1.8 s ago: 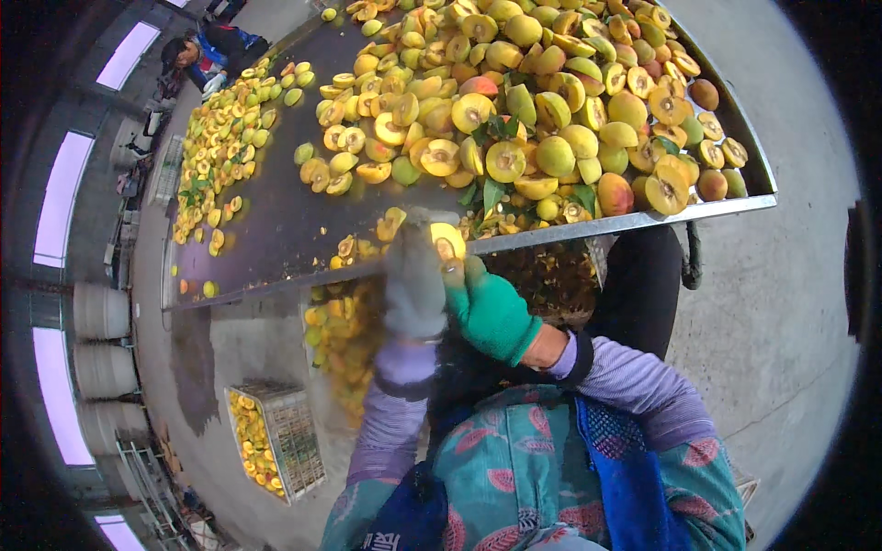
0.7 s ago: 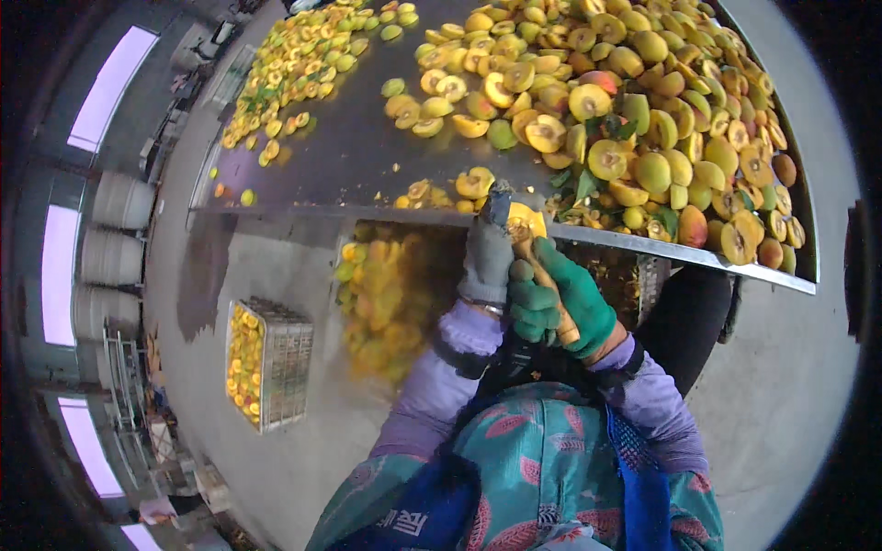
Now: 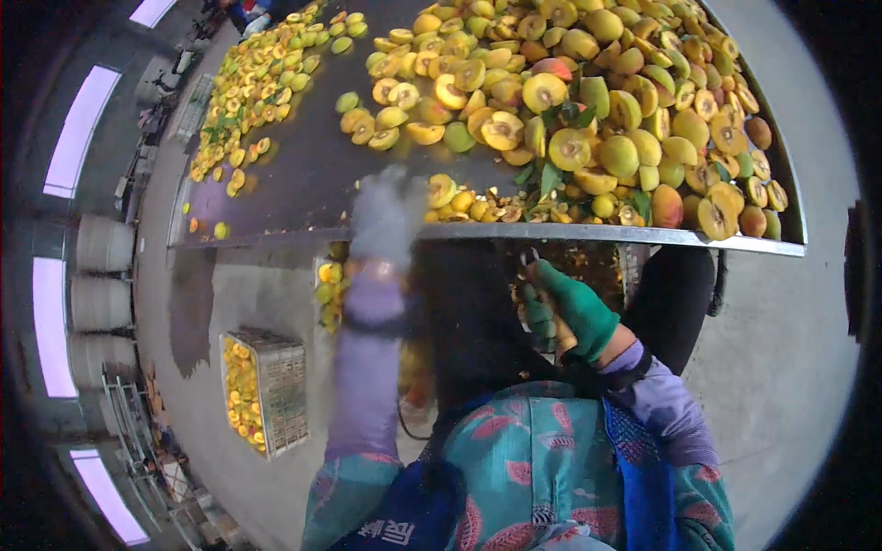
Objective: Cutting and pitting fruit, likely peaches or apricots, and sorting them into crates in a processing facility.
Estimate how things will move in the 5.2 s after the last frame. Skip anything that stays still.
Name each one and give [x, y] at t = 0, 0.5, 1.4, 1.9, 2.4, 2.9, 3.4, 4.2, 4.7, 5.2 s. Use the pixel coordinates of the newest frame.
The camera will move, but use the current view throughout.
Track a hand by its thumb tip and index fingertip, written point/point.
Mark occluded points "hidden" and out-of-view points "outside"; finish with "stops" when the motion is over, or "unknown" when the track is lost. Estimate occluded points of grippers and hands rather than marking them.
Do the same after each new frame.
wooden-handled pitting knife: [550, 309] [494, 247] [513, 309] [533, 304] [534, 213] [505, 247] [499, 245] [533, 319] [546, 290] [503, 241]
yellow peach half: [440, 190] [475, 227] [509, 231] hidden hidden hidden hidden hidden hidden hidden
yellow peach half: [502, 131] [502, 131] [502, 131] [502, 131] [487, 155] [486, 220] [490, 218] [526, 239] hidden hidden
yellow-green peach half: [517, 156] [517, 156] [517, 156] [517, 156] [517, 156] [517, 156] [517, 156] [517, 156] [470, 179] [487, 215]
left hand: [421, 199]/[403, 190] [471, 224]/[463, 199] [506, 199]/[522, 212] [376, 270]/[382, 263] [501, 170]/[494, 140] [468, 197]/[479, 182] [467, 201]/[481, 189] [510, 228]/[510, 208] [475, 181]/[461, 168] [469, 191]/[482, 183]
right hand: [537, 263]/[529, 292] [487, 252]/[502, 253] [504, 250]/[489, 289] [525, 253]/[512, 276] [527, 223]/[536, 221] [500, 256]/[518, 250] [490, 257]/[508, 255] [522, 259]/[508, 303] [537, 257]/[520, 273] [500, 251]/[510, 237]

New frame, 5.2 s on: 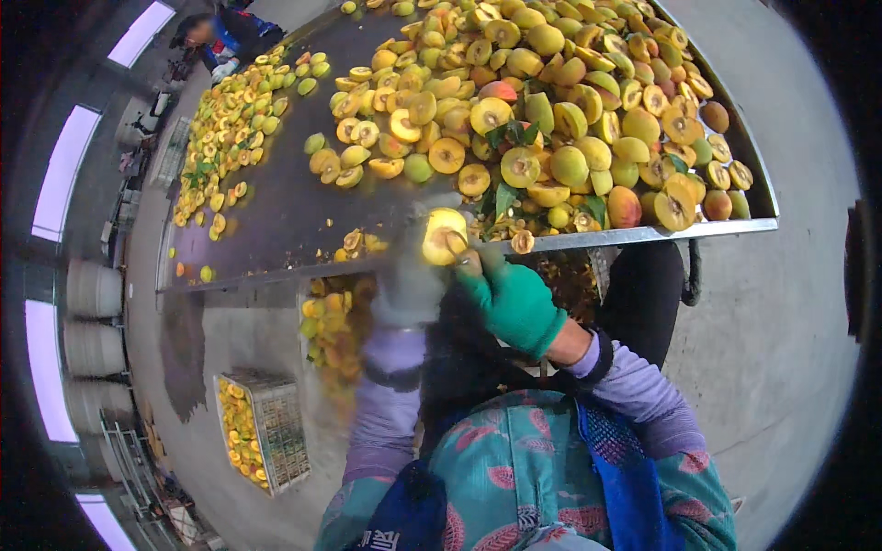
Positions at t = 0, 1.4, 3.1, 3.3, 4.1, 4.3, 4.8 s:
wooden-handled pitting knife: [469, 260] [519, 311] [487, 319] [523, 312] [464, 261] [468, 270] [474, 274]
yellow peach half: [474, 179] [474, 179] [454, 266] hidden hidden hidden hidden
green-skinned peach half: [418, 168] [418, 168] [418, 168] [418, 168] [430, 245] [442, 249] [464, 248]
left hand: [431, 217]/[445, 207] [367, 277]/[361, 269] [433, 247]/[452, 248] [381, 268]/[371, 254] [436, 234]/[428, 214] [447, 234]/[440, 212] [459, 237]/[461, 225]
right hand: [465, 270]/[475, 256] [509, 269]/[496, 299] [478, 280]/[473, 319] [519, 269]/[507, 299] [459, 265]/[467, 268] [465, 275]/[473, 278] [466, 280]/[464, 280]

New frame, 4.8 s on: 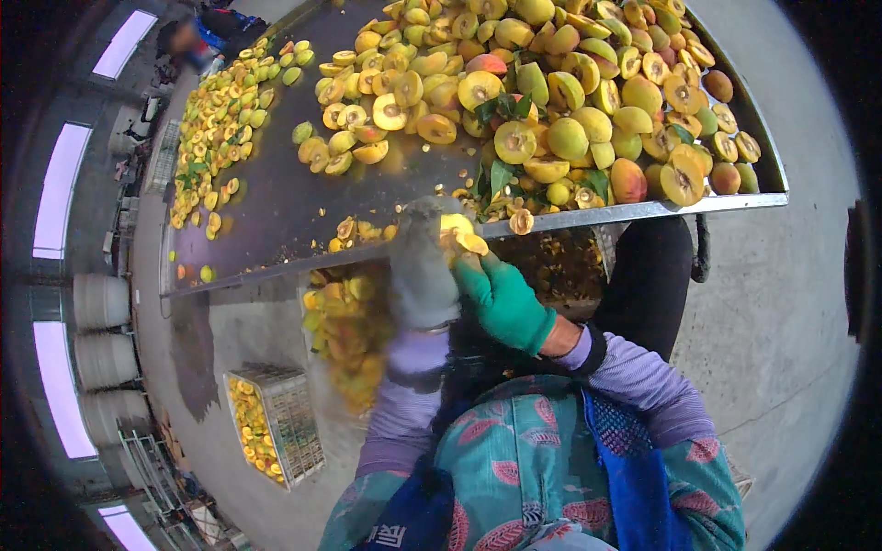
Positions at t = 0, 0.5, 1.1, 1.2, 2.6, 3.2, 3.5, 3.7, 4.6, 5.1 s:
wooden-handled pitting knife: [470, 259] [480, 304] [528, 306] [526, 307] [475, 255] [468, 253] [466, 252] [466, 251] [493, 294] [526, 311]
blushed yellow peach half: [437, 128] [437, 128] [437, 128] [437, 128] [466, 237] [461, 232] [465, 228] [465, 226] [475, 227] hidden
left hand: [450, 222]/[453, 209] [452, 196]/[470, 205] [392, 208]/[384, 188] [403, 178]/[394, 156] [454, 224]/[457, 212] [438, 205]/[459, 198] [447, 202]/[455, 201] [440, 198]/[450, 198] [460, 205]/[477, 196] [341, 238]/[331, 228]
right hand: [462, 267]/[461, 265] [463, 252]/[457, 291] [511, 267]/[505, 297] [511, 268]/[505, 300] [471, 256]/[473, 267] [462, 261]/[463, 265] [462, 257]/[462, 266] [461, 257]/[463, 264] [472, 243]/[469, 286] [513, 268]/[499, 295]

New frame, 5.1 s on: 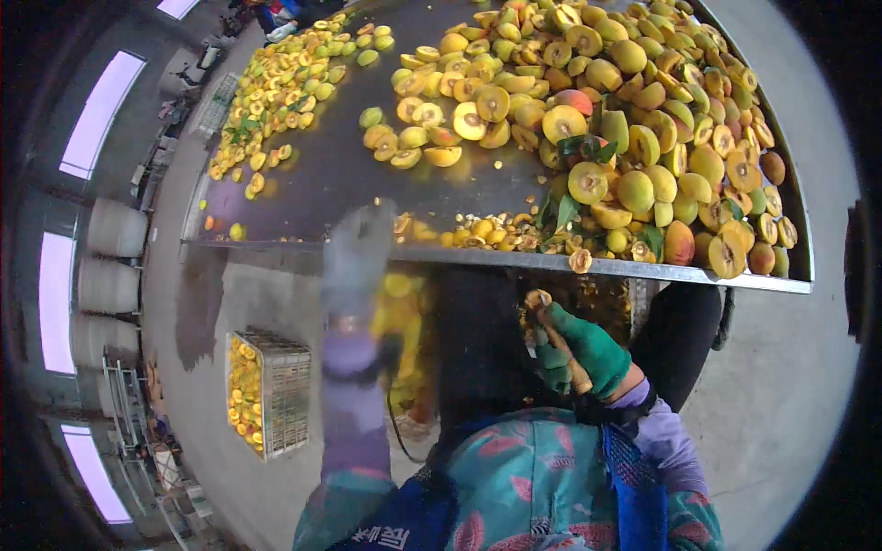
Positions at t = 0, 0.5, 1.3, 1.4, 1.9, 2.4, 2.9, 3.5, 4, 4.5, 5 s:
wooden-handled pitting knife: [560, 344] [532, 269] [512, 291] [516, 297] [528, 338] [561, 326] [508, 260] [518, 281] [517, 290] [546, 347] [556, 340]
yellow peach half: [442, 156] [470, 208] [509, 265] [512, 267] [495, 271] hidden hidden hidden hidden hidden hidden
yellow peach half: hidden [437, 145] [437, 145] [437, 145] [437, 145] [462, 191] [489, 245] [501, 267] [516, 268] [508, 274] [501, 279]
left hand: [386, 235]/[377, 223] [467, 213]/[470, 178] [483, 231]/[504, 234] [490, 235]/[506, 238] [493, 256]/[489, 240] [435, 145]/[426, 125] [495, 245]/[493, 211] [498, 252]/[491, 232] [486, 241]/[490, 245] [522, 252]/[541, 242] [479, 252]/[492, 245]
right hand: [556, 302]/[537, 324] [530, 279]/[525, 286] [507, 297]/[512, 296] [507, 298]/[500, 312] [526, 288]/[519, 330] [555, 277]/[543, 302] [499, 266]/[515, 266] [513, 287]/[526, 288] [512, 292]/[510, 301] [543, 285]/[521, 307] [574, 284]/[532, 306]

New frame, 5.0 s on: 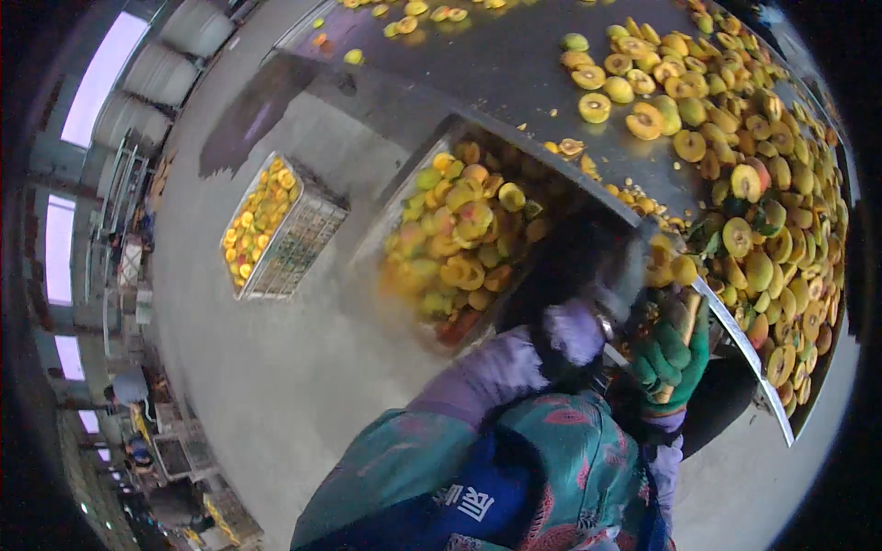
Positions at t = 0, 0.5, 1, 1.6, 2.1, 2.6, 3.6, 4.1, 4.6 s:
wooden-handled pitting knife: [679, 344] [672, 325] [650, 295] [632, 299] [631, 260] [774, 203] [755, 221] [743, 232] [674, 257]
large peach half with red pit: [644, 121] [644, 121] [644, 121] [644, 121] [644, 121] [644, 121] [650, 193] [687, 220] [687, 220]
plastic crate of peach halves: [452, 237] [452, 237] [457, 241] [468, 248] [458, 243] [477, 233] stops
left hand: [656, 226]/[657, 227] [486, 243]/[476, 222] [387, 311]/[399, 302] [414, 304]/[406, 291] [413, 318]/[409, 298] [364, 182]/[371, 178] [624, 120]/[618, 91] [582, 159]/[587, 137] [650, 230]/[663, 206]
right hand: [712, 309]/[689, 303] [691, 288]/[663, 286] [665, 264]/[648, 250] [632, 289]/[630, 272] [633, 233]/[631, 248] [768, 194]/[761, 201] [632, 76]/[638, 80] [738, 223]/[729, 230] [668, 271]/[672, 264]

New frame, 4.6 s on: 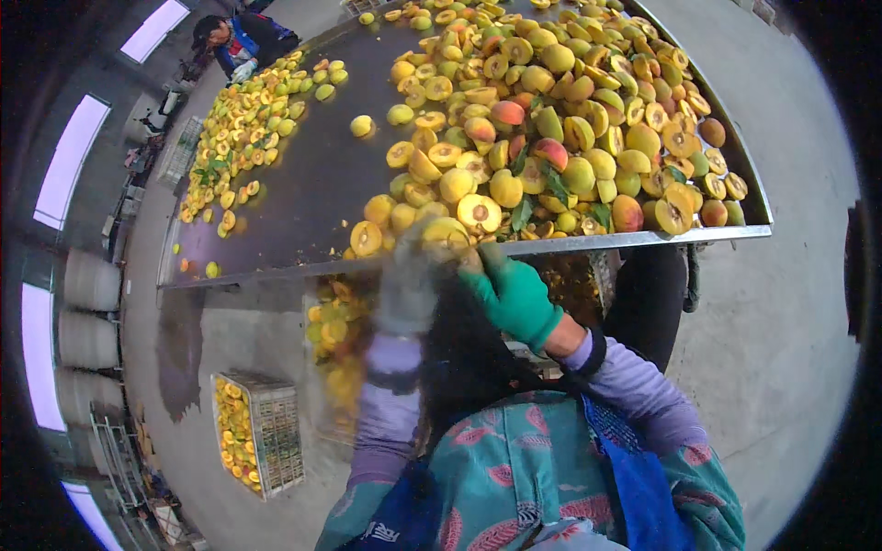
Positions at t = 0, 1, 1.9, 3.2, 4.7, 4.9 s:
wooden-handled pitting knife: [470, 259] [487, 286] [523, 318] [475, 277] [495, 270] [481, 281]
yellow peach half: [445, 240] [479, 261] [522, 249] hidden hidden hidden
yellow peach half: [365, 238] [365, 238] [365, 238] [455, 260] [471, 261] [475, 262]
left hand: [443, 255]/[438, 231] [455, 238]/[479, 236] [515, 232]/[518, 220] [427, 242]/[451, 230] [448, 234]/[466, 236] [447, 242]/[472, 244]
right hand: [468, 275]/[478, 261] [479, 292]/[490, 292] [512, 266]/[489, 289] [469, 283]/[485, 280] [489, 277]/[500, 272] [478, 286]/[495, 291]

